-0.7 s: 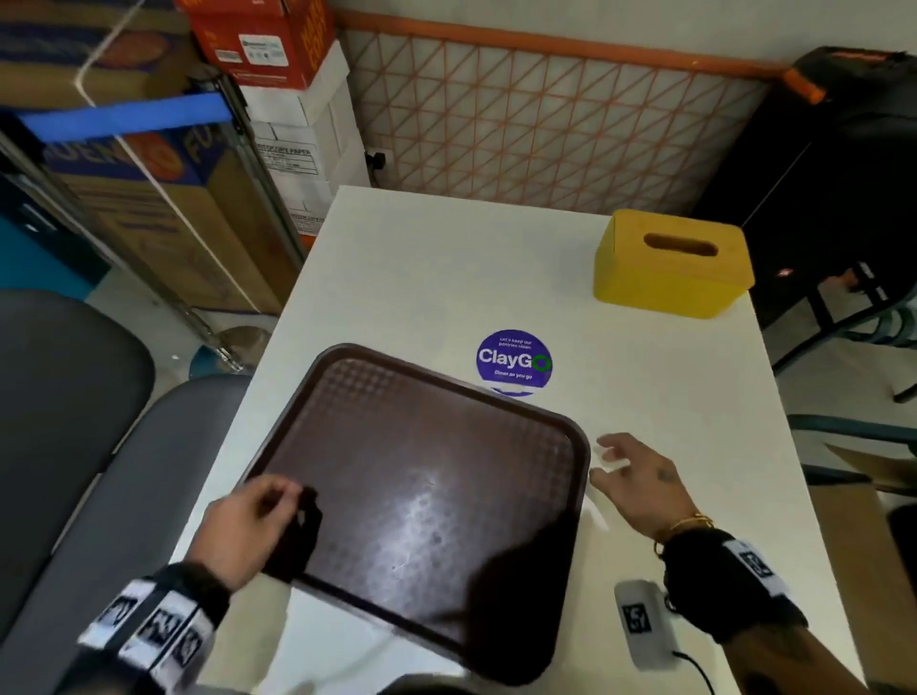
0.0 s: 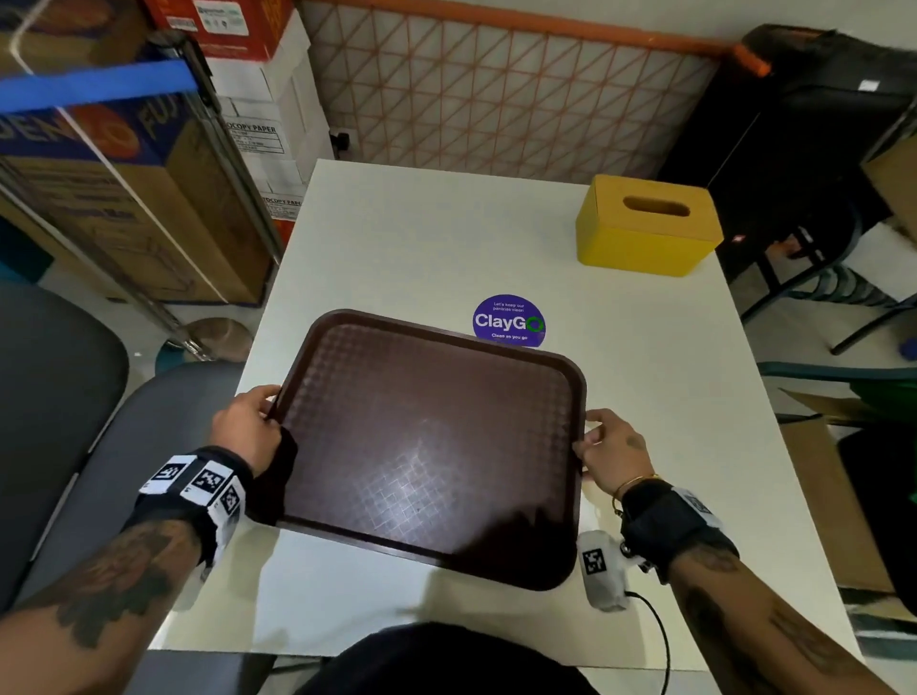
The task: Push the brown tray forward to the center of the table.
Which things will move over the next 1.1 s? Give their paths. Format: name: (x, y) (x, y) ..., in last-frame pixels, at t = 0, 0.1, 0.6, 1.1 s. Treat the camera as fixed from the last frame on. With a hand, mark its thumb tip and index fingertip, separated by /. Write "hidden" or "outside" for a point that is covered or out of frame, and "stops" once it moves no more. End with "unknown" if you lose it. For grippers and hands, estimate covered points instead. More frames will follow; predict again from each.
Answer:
brown plastic tray: (424, 437) (428, 417) (441, 277) (435, 255)
left hand: (267, 425)/(281, 395) (271, 406)/(283, 379) (309, 279)/(311, 262) (313, 257)/(314, 241)
right hand: (581, 448)/(580, 423) (580, 421)/(578, 398) (567, 277)/(571, 257) (555, 262)/(557, 243)

